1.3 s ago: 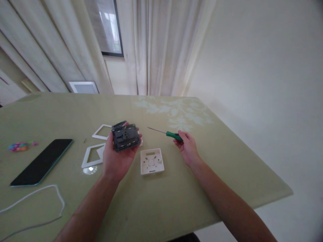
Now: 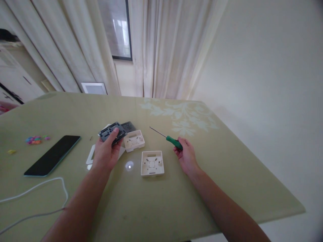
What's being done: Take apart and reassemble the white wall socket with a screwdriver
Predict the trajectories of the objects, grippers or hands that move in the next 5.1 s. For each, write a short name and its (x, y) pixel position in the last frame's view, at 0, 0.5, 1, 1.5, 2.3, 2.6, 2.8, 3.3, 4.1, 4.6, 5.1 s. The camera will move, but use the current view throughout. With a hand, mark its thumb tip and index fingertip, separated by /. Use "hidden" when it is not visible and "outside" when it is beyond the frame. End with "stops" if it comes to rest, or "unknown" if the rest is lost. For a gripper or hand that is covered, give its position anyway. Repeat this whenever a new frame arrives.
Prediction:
grey socket module with white face: (112, 133) (112, 134) (116, 135) (114, 136) (113, 135) (112, 134) (111, 134) (128, 136) (133, 136) (139, 136) (153, 145)
left hand: (115, 129)/(114, 126) (120, 134)/(112, 124) (110, 129)/(113, 129) (110, 131)/(113, 128) (107, 130)/(111, 127) (107, 129)/(109, 126) (107, 128)/(107, 126) (134, 135)/(134, 129) (129, 134)/(130, 132) (131, 135)/(133, 132) (141, 143)/(148, 140)
right hand: (177, 137)/(179, 141) (177, 137)/(179, 141) (177, 137)/(179, 141) (176, 137)/(179, 142) (176, 137)/(178, 142) (176, 137)/(179, 141) (177, 137)/(177, 140) (177, 138)/(177, 140) (175, 138)/(174, 141) (176, 136)/(172, 139) (171, 148)/(166, 139)

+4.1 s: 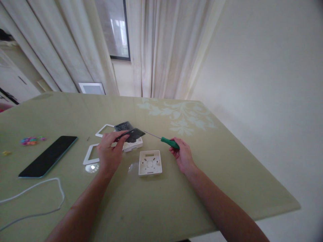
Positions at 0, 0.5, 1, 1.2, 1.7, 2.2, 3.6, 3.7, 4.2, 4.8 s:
green-handled screwdriver: (164, 140) (164, 138) (166, 141) (167, 141) (172, 141) (183, 136) (177, 135) (177, 134) (178, 138) (180, 138)
grey socket module with white face: (131, 136) (137, 136) (151, 144) (154, 148) (158, 151) (170, 140) (153, 132) stops
white square mounting box: (150, 163) (150, 163) (150, 163) (150, 163) (150, 163) (150, 163) (140, 147) stops
left hand: (127, 134)/(128, 131) (129, 134)/(130, 131) (139, 142)/(146, 140) (143, 146)/(150, 144) (155, 155)/(153, 134) (157, 161)/(156, 145) (148, 148)/(147, 139) (147, 147)/(146, 138) (145, 145)/(144, 138) (143, 145)/(143, 138)
right hand: (173, 137)/(172, 140) (174, 135)/(170, 138) (169, 147)/(164, 139) (165, 148)/(162, 144) (163, 146)/(166, 145) (174, 136)/(176, 138) (174, 137)/(176, 132) (176, 135)/(176, 132) (180, 134)/(180, 131) (172, 137)/(173, 140)

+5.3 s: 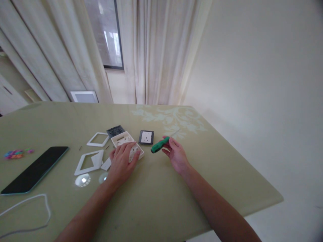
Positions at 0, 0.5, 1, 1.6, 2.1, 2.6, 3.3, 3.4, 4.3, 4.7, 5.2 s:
green-handled screwdriver: (166, 141) (176, 147) (170, 144) (168, 145) (175, 148) (181, 143) (180, 144) stops
grey socket module with white face: (146, 137) (146, 137) (146, 137) (146, 137) (146, 137) (146, 137) (148, 138) (148, 139) (156, 177) (155, 180) (159, 178)
white square mounting box: (133, 153) (133, 153) (133, 153) (133, 153) (134, 153) (155, 176) (148, 179) (148, 179) (148, 179) (150, 181) (155, 179)
left hand: (137, 151)/(136, 144) (137, 151)/(136, 144) (138, 153)/(138, 147) (140, 155)/(140, 147) (140, 155)/(138, 147) (161, 189)/(165, 174) (148, 144)/(149, 136) (150, 147)/(151, 134) (162, 189)/(159, 167) (161, 194)/(159, 168) (163, 189)/(162, 164)
right hand: (168, 138)/(164, 138) (162, 142)/(165, 143) (162, 144)/(162, 141) (169, 139)/(167, 136) (162, 143)/(165, 147) (178, 133)/(174, 143) (178, 134)/(175, 143) (177, 134)/(175, 143) (177, 135)/(175, 142) stops

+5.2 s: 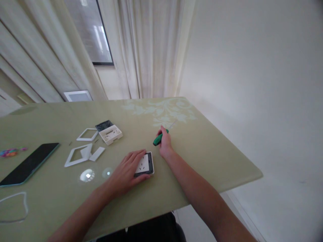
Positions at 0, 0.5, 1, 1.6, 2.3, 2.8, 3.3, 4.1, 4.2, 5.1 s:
green-handled screwdriver: (164, 134) (159, 139) stops
grey socket module with white face: (143, 164) (146, 162) (144, 154) stops
white square mounting box: (143, 167) (146, 165) (145, 157) (142, 156) stops
small metal screw: (95, 141) (95, 141) (95, 141) (99, 141) (134, 148) (134, 151) (135, 152) (135, 152) (135, 152) (135, 154)
left hand: (148, 173)/(147, 152) (152, 171)/(150, 153) (149, 163)/(147, 147) (97, 138)/(96, 141) (131, 145)/(133, 148) (133, 150)/(135, 152) (132, 151)/(136, 153) (135, 153)/(136, 153) (135, 153)/(135, 153) (136, 154)/(135, 156)

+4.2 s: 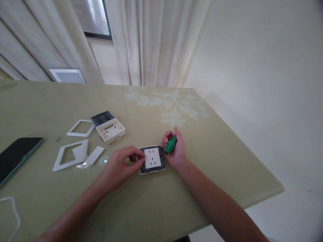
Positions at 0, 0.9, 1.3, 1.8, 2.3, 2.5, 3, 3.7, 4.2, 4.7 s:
green-handled screwdriver: (175, 140) (175, 140) (175, 139) (175, 139) (175, 139) (174, 139) (175, 139) (176, 138) (154, 123) (141, 127)
grey socket module with white face: (152, 159) (152, 159) (152, 159) (152, 159) (152, 159) (152, 159) (152, 159) (152, 159) (147, 151) (147, 150)
white square mounting box: (152, 161) (152, 161) (152, 161) (152, 161) (152, 161) (152, 161) (152, 161) (152, 161) (147, 154) (147, 153)
small metal screw: (144, 157) (144, 160) (143, 159) (143, 159) (143, 159) (143, 158) (142, 159) (142, 158) (139, 153) (139, 152)
left hand: (144, 158)/(144, 159) (146, 160)/(143, 161) (145, 157)/(143, 158) (146, 157)/(143, 161) (145, 158)/(143, 160) (145, 158)/(143, 160) (145, 158)/(143, 158) (148, 163)/(145, 146) (147, 164)/(143, 141) (147, 160)/(143, 142)
right hand: (173, 125)/(169, 136) (174, 125)/(169, 136) (173, 126)/(169, 136) (173, 125)/(169, 136) (173, 125)/(169, 136) (173, 125)/(169, 136) (173, 125)/(169, 136) (175, 123)/(171, 135) (157, 130)/(153, 123) (131, 122)/(136, 105)

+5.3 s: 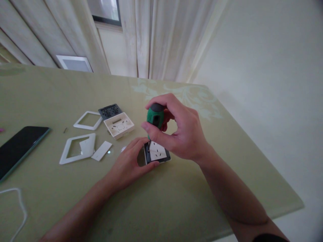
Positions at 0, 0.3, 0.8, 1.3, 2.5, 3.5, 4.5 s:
green-handled screwdriver: (153, 130) (151, 131) (151, 132) (153, 131) (152, 137) stops
right hand: (145, 126)/(147, 112) (142, 128)/(144, 114) (144, 127)/(146, 113) (145, 126)/(148, 111) (149, 135)/(135, 122) (148, 134)/(129, 110) (151, 127)/(141, 108)

